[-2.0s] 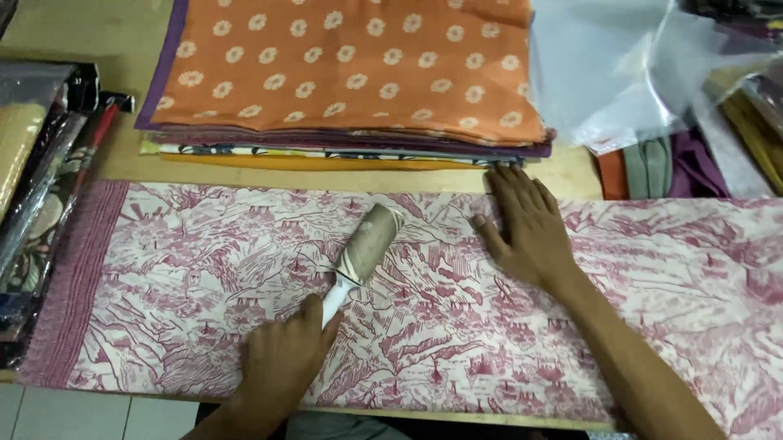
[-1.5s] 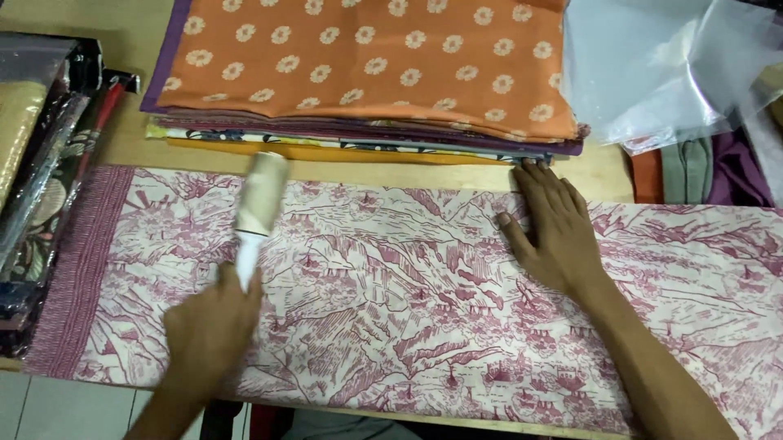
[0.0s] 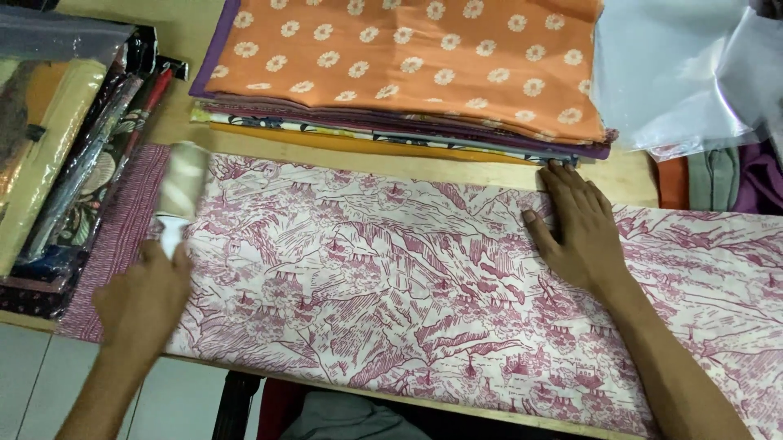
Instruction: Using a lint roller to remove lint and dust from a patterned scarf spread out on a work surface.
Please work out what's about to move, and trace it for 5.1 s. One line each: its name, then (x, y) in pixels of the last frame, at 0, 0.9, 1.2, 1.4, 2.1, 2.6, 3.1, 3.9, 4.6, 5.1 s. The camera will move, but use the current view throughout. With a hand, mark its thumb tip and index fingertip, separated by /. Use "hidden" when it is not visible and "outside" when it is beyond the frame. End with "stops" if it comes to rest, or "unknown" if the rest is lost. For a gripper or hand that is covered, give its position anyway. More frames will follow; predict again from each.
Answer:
lint roller with white handle: (180, 193) (314, 227) (238, 197) (206, 189) (322, 205) (280, 190) (167, 177) (244, 214) (211, 220) (156, 224)
left hand: (185, 250)/(157, 265) (303, 292)/(275, 293) (237, 260)/(210, 265) (209, 250)/(175, 255) (313, 270)/(287, 272) (280, 254)/(248, 256) (176, 228)/(155, 254) (236, 280)/(195, 271) (207, 288)/(186, 296) (155, 289)/(117, 295)

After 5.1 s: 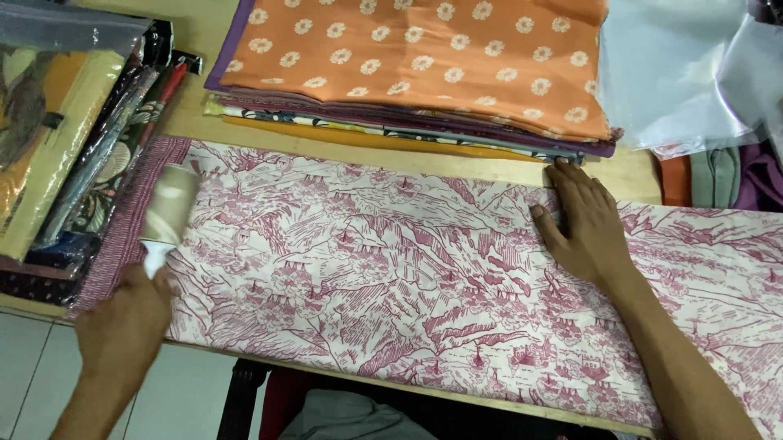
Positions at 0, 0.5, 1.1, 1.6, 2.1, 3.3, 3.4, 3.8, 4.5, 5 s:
lint roller with white handle: (168, 214) (277, 270) (166, 266) (225, 288) (255, 308) (337, 345) (310, 335) (160, 306) (266, 268) (353, 257)
left hand: (166, 277)/(128, 283) (260, 348)/(232, 347) (168, 338)/(139, 347) (220, 366)/(206, 372) (241, 384)/(216, 389) (312, 418)/(289, 415) (291, 408)/(267, 412) (164, 382)/(142, 393) (251, 348)/(236, 335) (334, 315)/(317, 295)

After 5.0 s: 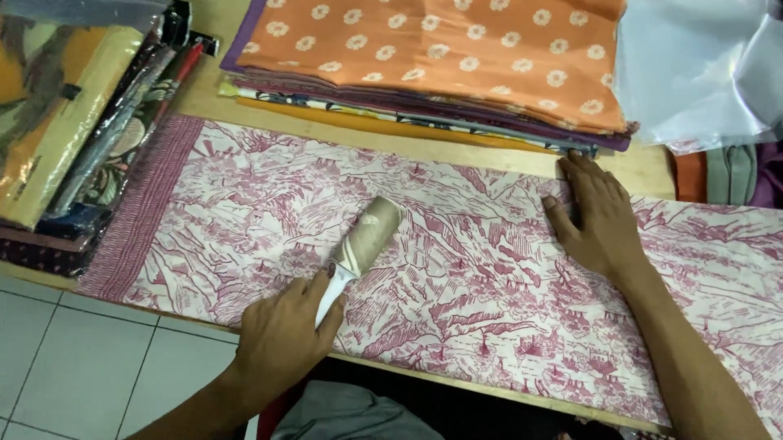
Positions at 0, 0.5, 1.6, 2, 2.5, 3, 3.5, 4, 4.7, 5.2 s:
lint roller with white handle: (362, 244) (310, 211) (291, 181) (206, 152) (303, 178) (247, 171) (194, 156) (294, 197) (222, 157) (335, 193)
left hand: (341, 301)/(325, 280) (295, 263)/(275, 263) (280, 230)/(259, 229) (207, 194)/(184, 213) (289, 244)/(267, 235) (245, 219)/(226, 231) (201, 200)/(184, 228) (282, 244)/(263, 246) (225, 213)/(203, 228) (320, 238)/(303, 232)

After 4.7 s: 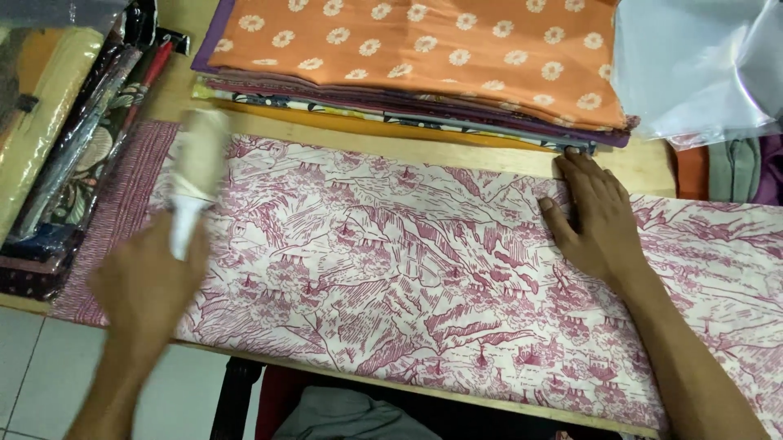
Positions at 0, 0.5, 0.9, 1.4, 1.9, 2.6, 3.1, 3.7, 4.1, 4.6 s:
lint roller with white handle: (197, 166) (321, 199) (189, 158) (167, 133) (449, 227) (291, 165) (164, 141) (337, 241) (200, 191) (204, 214)
left hand: (204, 226)/(181, 242) (306, 248)/(288, 241) (194, 207)/(172, 233) (180, 189)/(164, 215) (438, 279)/(415, 275) (281, 214)/(258, 232) (171, 189)/(149, 206) (315, 291)/(289, 282) (201, 242)/(181, 251) (209, 277)/(184, 290)

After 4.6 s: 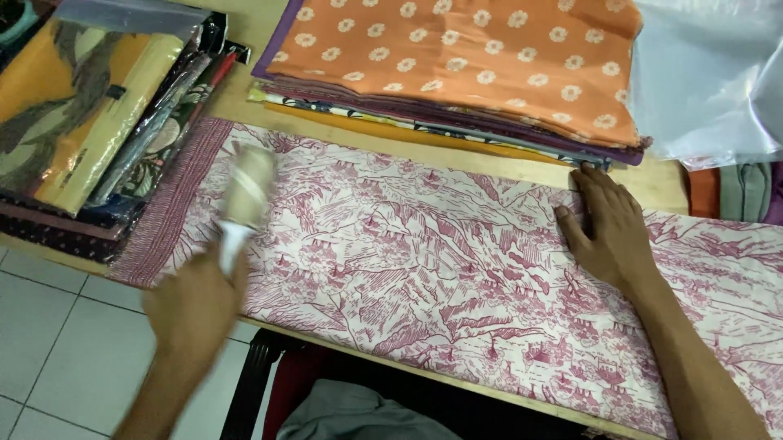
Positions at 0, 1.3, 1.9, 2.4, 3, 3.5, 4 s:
lint roller with white handle: (246, 197) (260, 259) (173, 261) (245, 288) (233, 290) (358, 333) (155, 289)
left hand: (245, 252)/(220, 263) (251, 314)/(231, 321) (179, 317)/(149, 345) (229, 349)/(215, 368) (236, 360)/(222, 369) (345, 390)/(324, 406) (163, 342)/(157, 365)

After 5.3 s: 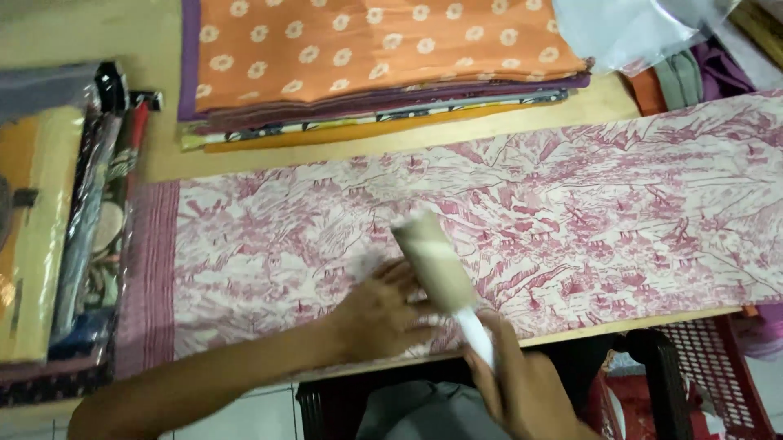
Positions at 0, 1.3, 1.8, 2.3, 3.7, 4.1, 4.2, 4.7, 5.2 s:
lint roller with white handle: (439, 271) (691, 278) (455, 271) (447, 230) (590, 157) (646, 137) (575, 171) (570, 189) (618, 184)
left hand: (443, 331)/(460, 304) (440, 345)/(439, 253) (373, 213)/(353, 161) (367, 212)/(349, 159) (454, 223)/(446, 162) (454, 223)/(446, 165) (451, 225)/(453, 172) (460, 255)/(469, 189) (460, 252)/(464, 183)
right hand: (470, 363)/(481, 317) (681, 347)/(696, 353) (485, 344)/(490, 339) (463, 279)/(484, 285) (594, 197)/(621, 222) (639, 184)/(653, 205) (579, 223)/(600, 232) (582, 233)/(599, 256) (614, 228)/(636, 261)

